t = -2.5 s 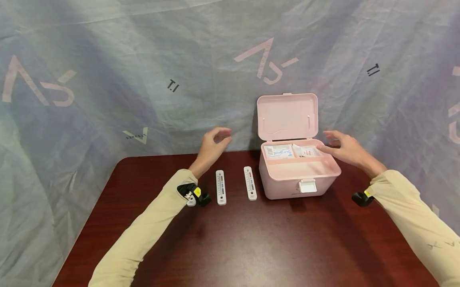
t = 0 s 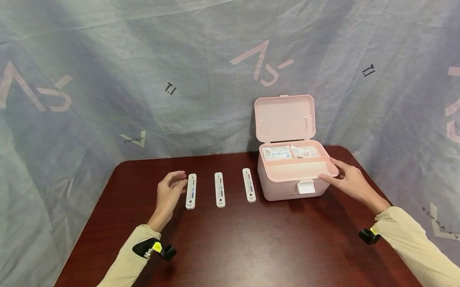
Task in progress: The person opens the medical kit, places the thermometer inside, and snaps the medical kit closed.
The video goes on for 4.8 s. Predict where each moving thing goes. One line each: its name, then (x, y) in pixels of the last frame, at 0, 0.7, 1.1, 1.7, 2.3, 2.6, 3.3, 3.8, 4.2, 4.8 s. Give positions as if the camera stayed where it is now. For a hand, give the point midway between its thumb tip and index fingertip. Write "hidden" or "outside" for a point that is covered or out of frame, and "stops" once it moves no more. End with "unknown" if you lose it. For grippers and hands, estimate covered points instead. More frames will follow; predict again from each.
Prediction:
thermometer in white plastic case: (191, 191) (191, 191) (191, 191) (192, 191) (192, 190) (192, 190) (194, 189) (194, 187) (198, 183) (204, 179)
left hand: (185, 177) (182, 188) (186, 193) (188, 195) (192, 197) (192, 197) (190, 198) (190, 194) (193, 191) (199, 187)

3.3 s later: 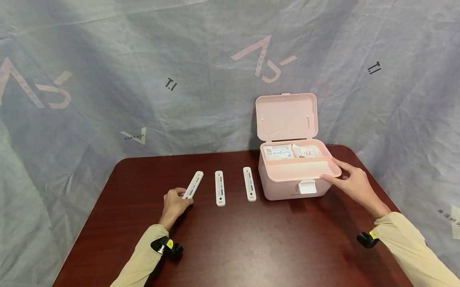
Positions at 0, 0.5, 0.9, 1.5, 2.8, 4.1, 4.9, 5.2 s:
thermometer in white plastic case: (193, 187) (193, 185) (197, 181) (203, 176) (214, 173) (223, 171) (232, 169) (234, 168)
left hand: (189, 196) (189, 193) (192, 190) (198, 185) (208, 182) (218, 179) (225, 177) (226, 176)

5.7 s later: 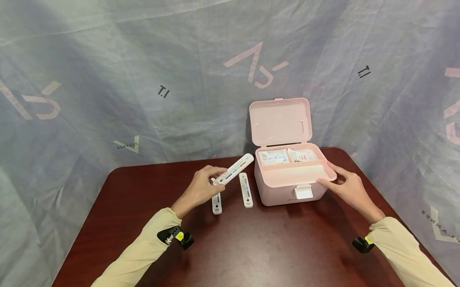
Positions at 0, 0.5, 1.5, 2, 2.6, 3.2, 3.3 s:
thermometer in white plastic case: (234, 171) (240, 166) (255, 163) (261, 161) (269, 161) (277, 162) (278, 162)
left hand: (226, 179) (232, 175) (245, 171) (251, 169) (258, 168) (266, 169) (268, 169)

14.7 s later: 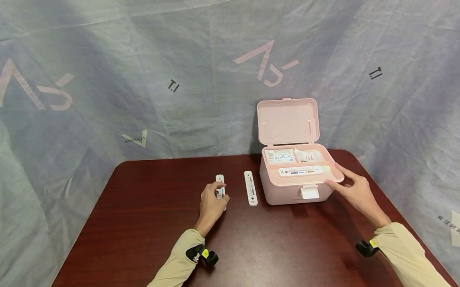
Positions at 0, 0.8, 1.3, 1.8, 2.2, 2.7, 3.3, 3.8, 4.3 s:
thermometer in white plastic case: (221, 192) (221, 193) (221, 192) (223, 189) (222, 189) (224, 186) (226, 185) (229, 183) (233, 177)

